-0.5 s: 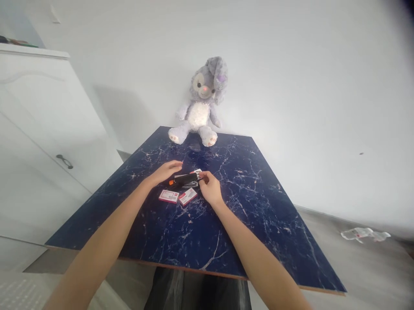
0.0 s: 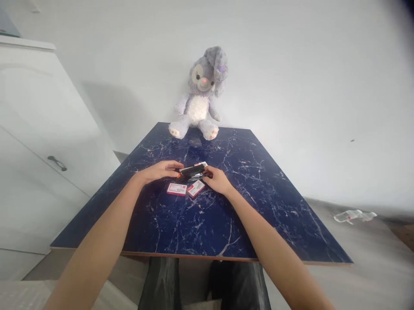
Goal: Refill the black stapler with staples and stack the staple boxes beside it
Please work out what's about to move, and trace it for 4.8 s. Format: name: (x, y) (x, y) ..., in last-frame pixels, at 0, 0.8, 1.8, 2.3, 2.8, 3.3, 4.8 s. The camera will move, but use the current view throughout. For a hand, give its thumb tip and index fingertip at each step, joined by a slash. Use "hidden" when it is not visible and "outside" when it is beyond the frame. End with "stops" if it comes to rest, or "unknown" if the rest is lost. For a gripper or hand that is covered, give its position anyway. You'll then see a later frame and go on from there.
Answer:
black stapler with orange button: (191, 173) (195, 173) (196, 173) (195, 174) (197, 180) (198, 182) (207, 184)
red and white staple box: (196, 188) (196, 188) (196, 188) (196, 188) (196, 188) (196, 188) (207, 177)
left hand: (179, 174)/(185, 167) (182, 172)/(186, 165) (183, 173)/(187, 165) (182, 172)/(185, 164) (187, 177)/(190, 173) (191, 178)/(194, 171) (197, 177)/(202, 172)
right hand: (205, 178)/(201, 173) (205, 180)/(206, 177) (205, 182)/(205, 173) (214, 179)/(213, 173) (217, 177)/(213, 172) (217, 177)/(212, 173) (209, 183)/(208, 170)

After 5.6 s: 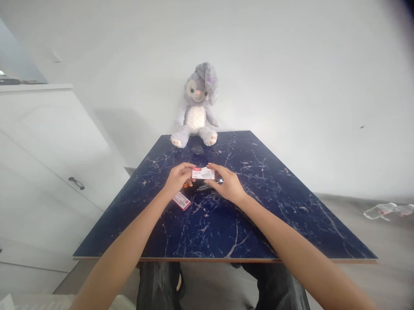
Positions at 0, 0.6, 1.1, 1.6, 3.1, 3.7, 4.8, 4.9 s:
red and white staple box: (203, 173) (200, 171) (198, 171) (198, 170) (206, 171) (213, 185) (209, 199) (209, 199)
silver strip of staples: hidden hidden hidden (209, 172) (218, 168) (229, 163) (213, 183) (213, 183)
left hand: (195, 172)/(196, 168) (192, 169)/(192, 167) (190, 167)/(191, 164) (191, 167)/(191, 164) (198, 174)/(197, 169) (206, 190)/(205, 184) (196, 178)/(195, 182) (197, 178)/(196, 182)
right hand: (208, 181)/(208, 165) (213, 175)/(208, 170) (216, 174)/(211, 171) (215, 174)/(212, 171) (220, 169)/(214, 176) (231, 160)/(230, 165) (216, 181)/(216, 181) (216, 182)/(216, 181)

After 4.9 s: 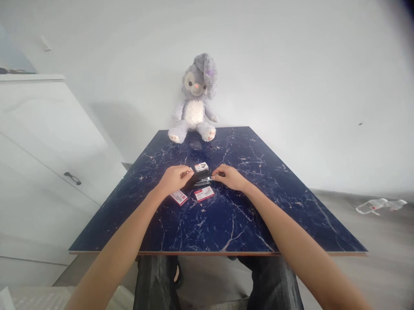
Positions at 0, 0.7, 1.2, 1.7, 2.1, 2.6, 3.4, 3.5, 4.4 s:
black stapler with orange button: (199, 179) (198, 179) (197, 176) (208, 174) stops
red and white staple box: (179, 197) (179, 197) (179, 197) (179, 197) (179, 197) (179, 197) (201, 181) (201, 179) (200, 185)
red and white staple box: hidden hidden (189, 171) (187, 171) (198, 180) (201, 188) stops
left hand: (193, 173)/(193, 178) (193, 188)/(194, 177) (193, 184)/(196, 169) (191, 173)/(192, 168) (197, 185)/(200, 174) (189, 191)/(182, 181) (205, 190)/(206, 174) (205, 188)/(204, 175) (197, 196)/(200, 191)
right hand: (213, 177)/(213, 177) (213, 177)/(214, 174) (211, 178)/(213, 174) (208, 174)/(212, 163) (205, 180)/(211, 159) (208, 181)/(206, 163) stops

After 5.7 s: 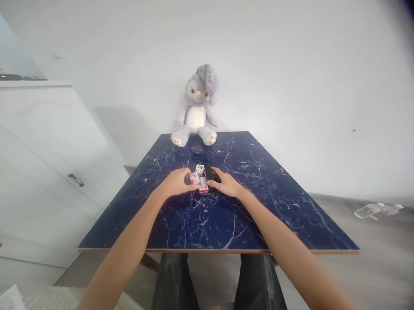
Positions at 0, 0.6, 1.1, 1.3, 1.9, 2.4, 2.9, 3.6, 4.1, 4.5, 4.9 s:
black stapler with orange button: (209, 173) (208, 172) (208, 172) (208, 172) (209, 171) (210, 172) (255, 157) (260, 162) stops
small white box with black print: (200, 169) (200, 169) (201, 168) (201, 168) (201, 169) (203, 169) (247, 156) stops
red and white staple box: (203, 184) (203, 184) (203, 184) (203, 184) (206, 186) (206, 185) (228, 178) (253, 169) stops
red and white staple box: (195, 178) (202, 181) (202, 180) (202, 180) (202, 180) (204, 179) (247, 164) (252, 164) stops
red and white staple box: (204, 191) (204, 191) (204, 191) (204, 191) (206, 189) (207, 187) (229, 180) (253, 172) stops
left hand: (198, 187)/(191, 179) (206, 193)/(203, 169) (202, 183)/(201, 166) (197, 174)/(199, 169) (202, 183)/(198, 164) (207, 193)/(198, 164) (251, 173)/(244, 154) (207, 166)/(207, 165) (208, 169)/(209, 168) stops
right hand: (208, 183)/(207, 167) (209, 182)/(206, 168) (209, 181)/(206, 167) (209, 181)/(206, 167) (209, 181)/(206, 168) (210, 180)/(209, 168) (253, 159)/(259, 154) (218, 163)/(216, 163) (212, 170)/(210, 170) (214, 172)/(209, 166) (214, 171)/(210, 162)

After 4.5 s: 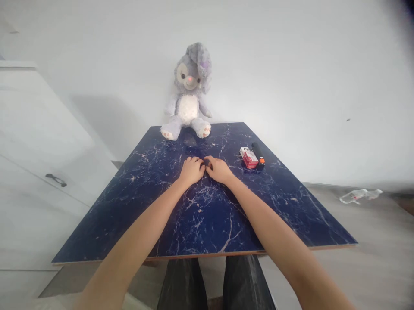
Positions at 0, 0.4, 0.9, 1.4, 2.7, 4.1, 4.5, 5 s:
black stapler with orange button: (258, 155) (258, 155) (258, 155) (258, 155) (166, 154) (163, 166) stops
small white box with black print: (245, 151) (245, 151) (245, 151) (245, 151) (161, 160) (164, 155) stops
red and white staple box: (252, 164) (252, 164) (252, 164) (252, 164) (159, 178) hidden hidden hidden
red and white staple box: (250, 158) (250, 158) (250, 158) (250, 158) (160, 171) (153, 162) stops
red and white staple box: (252, 167) (252, 167) (252, 167) (252, 167) (161, 182) hidden hidden hidden
left hand: (203, 165)/(204, 162) (204, 166)/(204, 162) (203, 166)/(203, 163) (202, 165)/(202, 161) (146, 159)/(147, 155) (152, 173)/(152, 158) (152, 174)/(152, 157) (147, 174)/(150, 164)
right hand: (208, 167)/(204, 160) (208, 166)/(205, 157) (207, 167)/(203, 166) (219, 157)/(216, 153) (165, 159)/(172, 154) (184, 156)/(184, 149) (193, 149)/(187, 150) (179, 168)/(171, 159)

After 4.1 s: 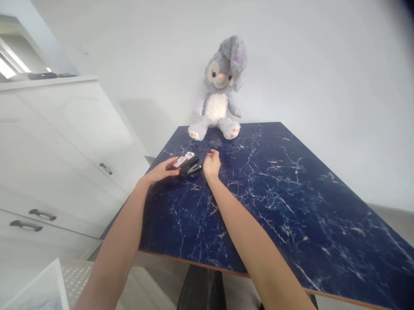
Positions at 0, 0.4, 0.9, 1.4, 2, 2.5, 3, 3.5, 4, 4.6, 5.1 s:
black stapler with orange button: (190, 166) (189, 166) (189, 168) (187, 168) (188, 166) (186, 168) (200, 176) stops
red and white staple box: (180, 161) (180, 161) (180, 161) (180, 161) (181, 158) (175, 157) (173, 151) (190, 162) (193, 166) (198, 167) (196, 169)
left hand: (180, 172)/(180, 156) (179, 173)/(180, 156) (174, 172)/(177, 162) (175, 168)/(174, 159) (175, 160)/(177, 159) (172, 156)/(173, 155) (170, 155)/(168, 150) (185, 164)/(184, 160) (189, 168)/(188, 164) (193, 170)/(191, 166) (193, 171)/(192, 167)
right hand: (210, 158)/(211, 150) (221, 151)/(214, 151) (204, 169)/(197, 159) (199, 171)/(197, 164) (206, 170)/(200, 168) (209, 163)/(206, 161) (214, 164)/(213, 163) (207, 161)/(206, 158) (214, 158)/(213, 155) (211, 161)/(210, 160) (211, 163)/(208, 164)

